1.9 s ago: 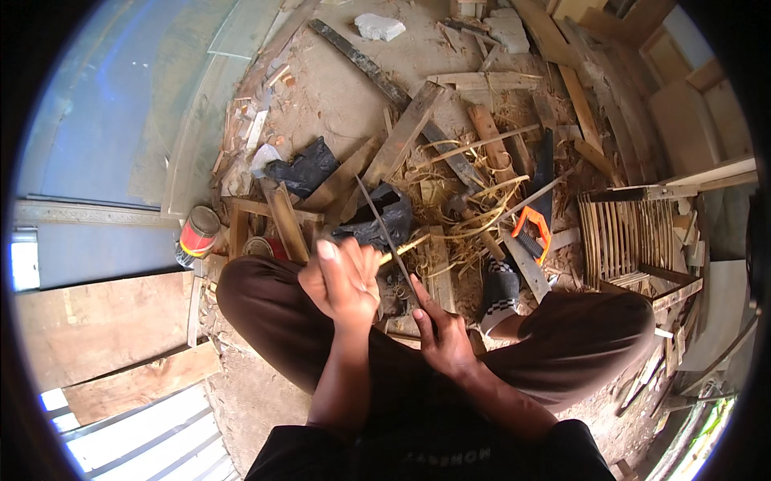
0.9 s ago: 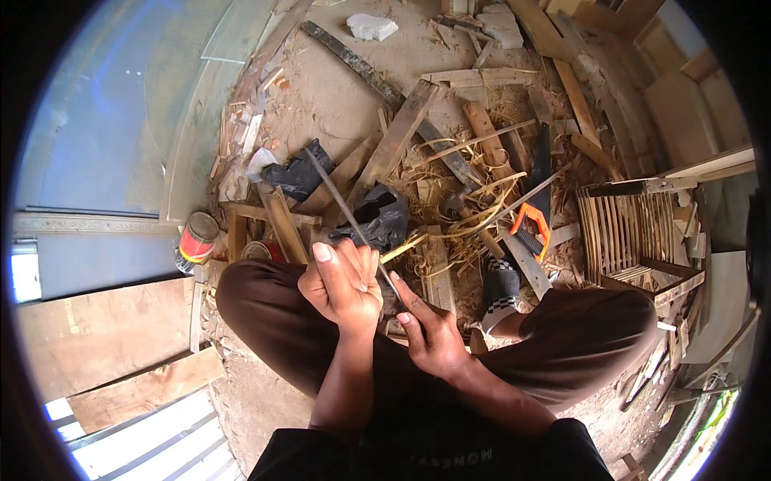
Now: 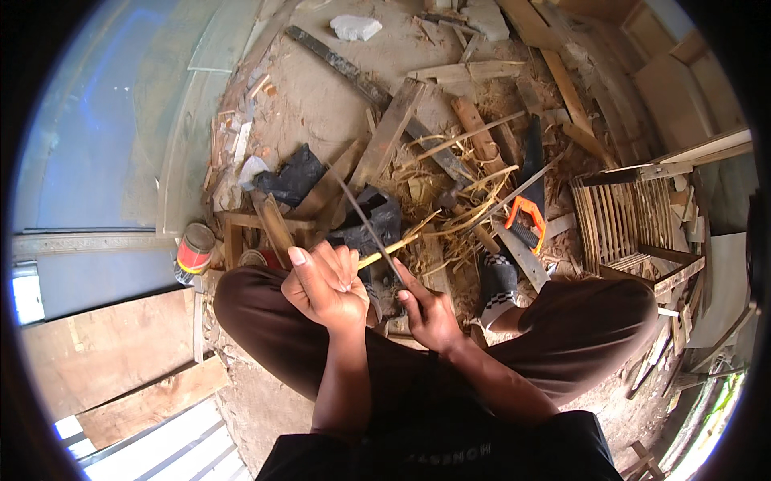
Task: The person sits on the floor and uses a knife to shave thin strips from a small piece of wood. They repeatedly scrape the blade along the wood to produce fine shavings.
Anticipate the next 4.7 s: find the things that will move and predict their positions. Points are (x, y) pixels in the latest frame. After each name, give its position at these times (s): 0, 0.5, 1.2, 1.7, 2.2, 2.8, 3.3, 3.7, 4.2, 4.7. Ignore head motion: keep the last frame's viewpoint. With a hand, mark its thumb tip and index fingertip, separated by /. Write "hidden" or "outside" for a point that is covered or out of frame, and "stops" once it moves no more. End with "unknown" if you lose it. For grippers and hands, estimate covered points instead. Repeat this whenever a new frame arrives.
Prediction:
long-bladed knife: (378, 243) (385, 246) (431, 262) (428, 260) (346, 252) (351, 251) (368, 251) (373, 254) (372, 246) (351, 245)
thin yellowish wooden stick: (372, 257) (368, 256) (365, 252) (360, 253) (365, 262) (360, 267) (358, 270) (359, 273) (350, 263) (353, 269)
left hand: (286, 248)/(329, 288) (287, 248)/(329, 288) (270, 237)/(311, 277) (263, 256)/(313, 284) (269, 259)/(311, 289) (275, 267)/(319, 298) (272, 267)/(317, 296) (275, 264)/(320, 292) (273, 262)/(315, 291) (272, 258)/(312, 289)
right hand: (403, 291)/(401, 258) (407, 285)/(405, 255) (436, 280)/(438, 268) (433, 274)/(432, 270) (387, 308)/(377, 274) (395, 308)/(386, 281) (398, 305)/(388, 278) (404, 299)/(398, 273) (398, 294)/(392, 267) (390, 299)/(382, 272)

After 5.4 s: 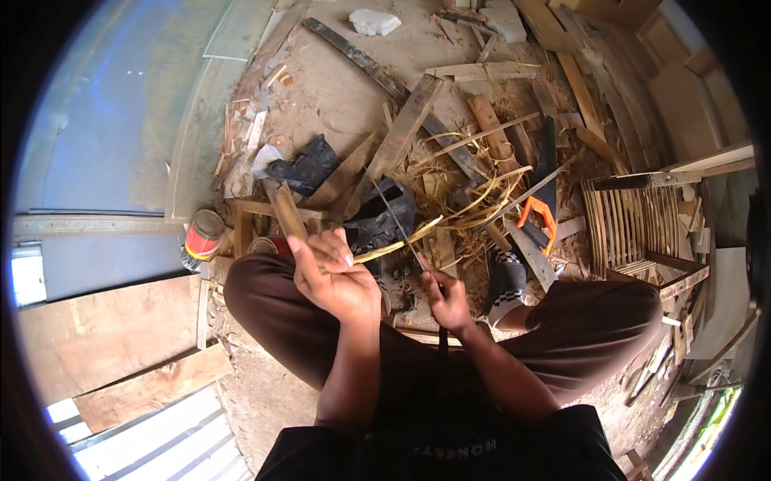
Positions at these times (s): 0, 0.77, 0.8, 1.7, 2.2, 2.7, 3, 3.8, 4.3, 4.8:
long-bladed knife: (405, 237) (367, 238) (361, 239) (406, 236) (409, 236) (440, 260) (442, 257) (356, 232) (385, 239) (407, 241)
right hand: (418, 279)/(414, 257) (401, 290)/(395, 263) (401, 291)/(395, 264) (427, 273)/(424, 259) (430, 275)/(428, 258) (447, 283)/(447, 276) (451, 271)/(444, 286) (398, 304)/(396, 266) (408, 307)/(406, 273) (415, 292)/(415, 262)

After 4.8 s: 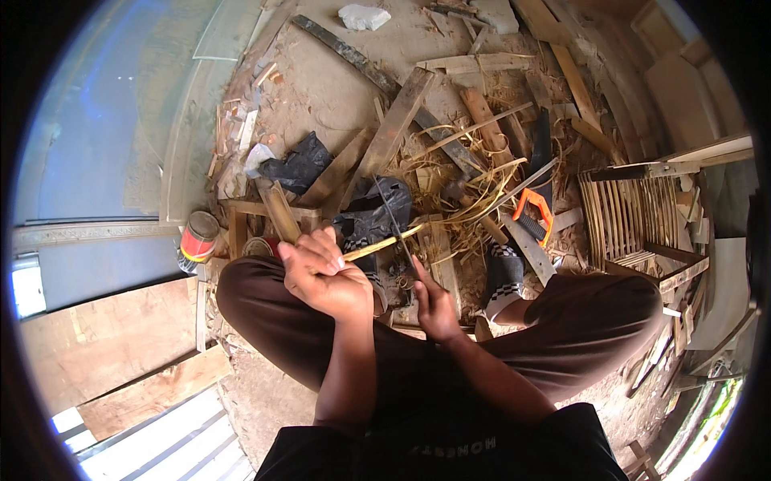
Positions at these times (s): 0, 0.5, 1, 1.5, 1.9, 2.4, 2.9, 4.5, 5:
long-bladed knife: (400, 237) (419, 244) (424, 247) (435, 259) (440, 251) (449, 228) (446, 236) (399, 226) (395, 225)
thin yellowish wooden stick: (364, 251) (363, 248) (360, 246) (364, 243) (353, 247) (364, 242) (376, 254) (378, 241) (389, 237)
left hand: (281, 251)/(324, 278) (275, 246)/(318, 271) (274, 244)/(318, 267) (274, 243)/(321, 265) (275, 247)/(323, 267) (303, 237)/(341, 271) (314, 241)/(347, 285) (292, 236)/(338, 270) (303, 235)/(350, 271)
right hand: (409, 289)/(409, 258) (416, 279)/(416, 252) (424, 273)/(425, 252) (434, 277)/(435, 272) (452, 269)/(439, 280) (443, 281)/(446, 275) (443, 281)/(455, 301) (406, 273)/(413, 275) (408, 271)/(414, 268)

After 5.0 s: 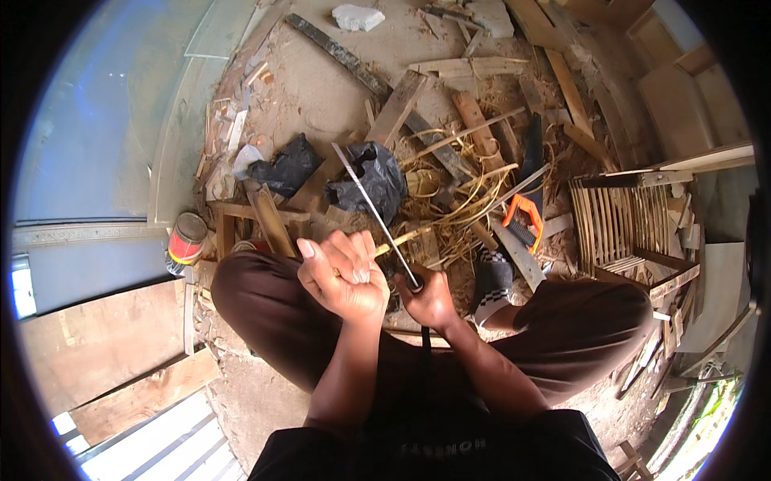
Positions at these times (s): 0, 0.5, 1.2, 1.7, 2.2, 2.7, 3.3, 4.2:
long-bladed knife: (385, 232) (380, 240) (429, 256) (436, 256) (426, 259) (437, 256) (407, 241) (422, 250)
left hand: (294, 246)/(341, 283) (294, 242)/(340, 279) (284, 238)/(332, 274) (295, 235)/(343, 272) (293, 252)/(339, 286) (283, 254)/(334, 286) (308, 274)/(338, 304) (305, 258)/(336, 291)
right hand: (398, 279)/(404, 276) (405, 276)/(412, 278) (429, 280)/(432, 278) (434, 279)/(434, 275) (427, 281)/(425, 279) (435, 284)/(438, 287) (416, 283)/(417, 278) (420, 278)/(417, 272)

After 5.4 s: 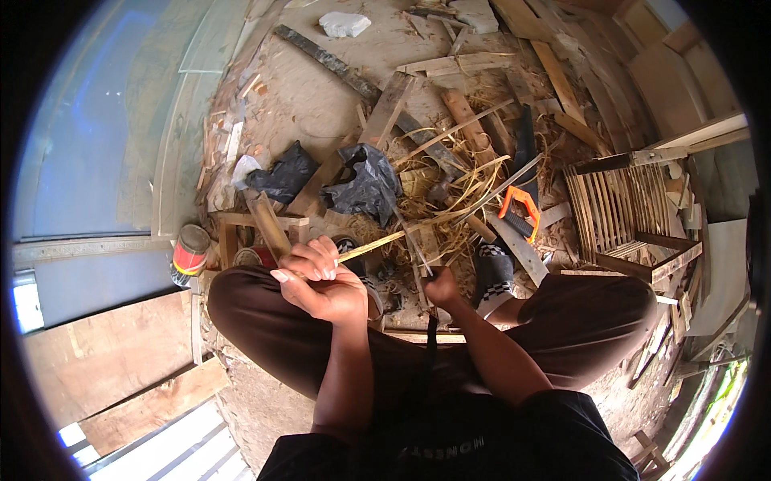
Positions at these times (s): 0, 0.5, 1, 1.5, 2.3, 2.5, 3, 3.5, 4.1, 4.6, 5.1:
long-bladed knife: (414, 243) (423, 255) (438, 253) (420, 246) (344, 232) (353, 232) (344, 235) (369, 235) (365, 231) (354, 227) (352, 218)
thin yellowish wooden stick: (353, 253) (359, 251) (365, 245) (356, 247) (367, 248) (365, 254) (370, 250) (364, 251) (364, 250) (370, 241) (370, 242)
left hand: (271, 272)/(312, 278) (282, 269)/(323, 274) (277, 262)/(319, 270) (261, 274)/(312, 277) (286, 271)/(326, 288) (285, 273)/(327, 295) (293, 272)/(335, 297) (291, 271)/(331, 294) (293, 260)/(330, 287) (295, 251)/(330, 281) (298, 252)/(333, 282)
right hand: (421, 277)/(420, 273) (421, 273)/(422, 273) (427, 281)/(430, 283) (416, 256)/(415, 266) (375, 288)/(375, 288) (382, 287)/(382, 292) (378, 297)/(379, 300) (396, 286)/(400, 297) (388, 282)/(390, 284) (387, 279)/(390, 289) (381, 266)/(387, 280)

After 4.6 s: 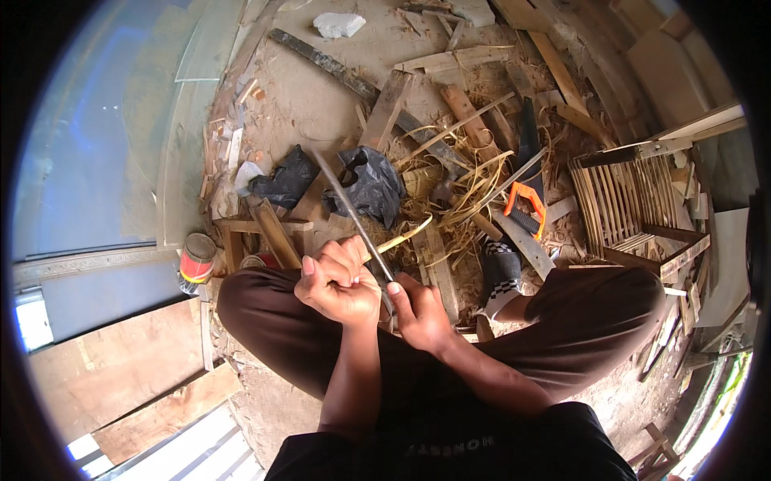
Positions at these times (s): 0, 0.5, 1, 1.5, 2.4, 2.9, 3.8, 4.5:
long-bladed knife: (363, 231) (360, 221) (354, 216) (363, 221) (392, 228) (406, 229) (436, 251) (607, 90)
thin yellowish wooden stick: (378, 249) (378, 249) (376, 246) (376, 253) (384, 256) (376, 251) (359, 263) (327, 139)
left hand: (302, 261)/(339, 290) (305, 262)/(341, 291) (301, 257)/(335, 284) (305, 263)/(339, 289) (313, 269)/(345, 293) (299, 258)/(334, 283) (264, 276)/(313, 283) (147, 188)/(175, 205)
right hand: (397, 283)/(400, 293) (391, 271)/(397, 284) (387, 268)/(390, 269) (394, 268)/(400, 277) (412, 267)/(410, 267) (425, 264)/(431, 274) (437, 253)/(439, 283) (581, 128)/(578, 144)

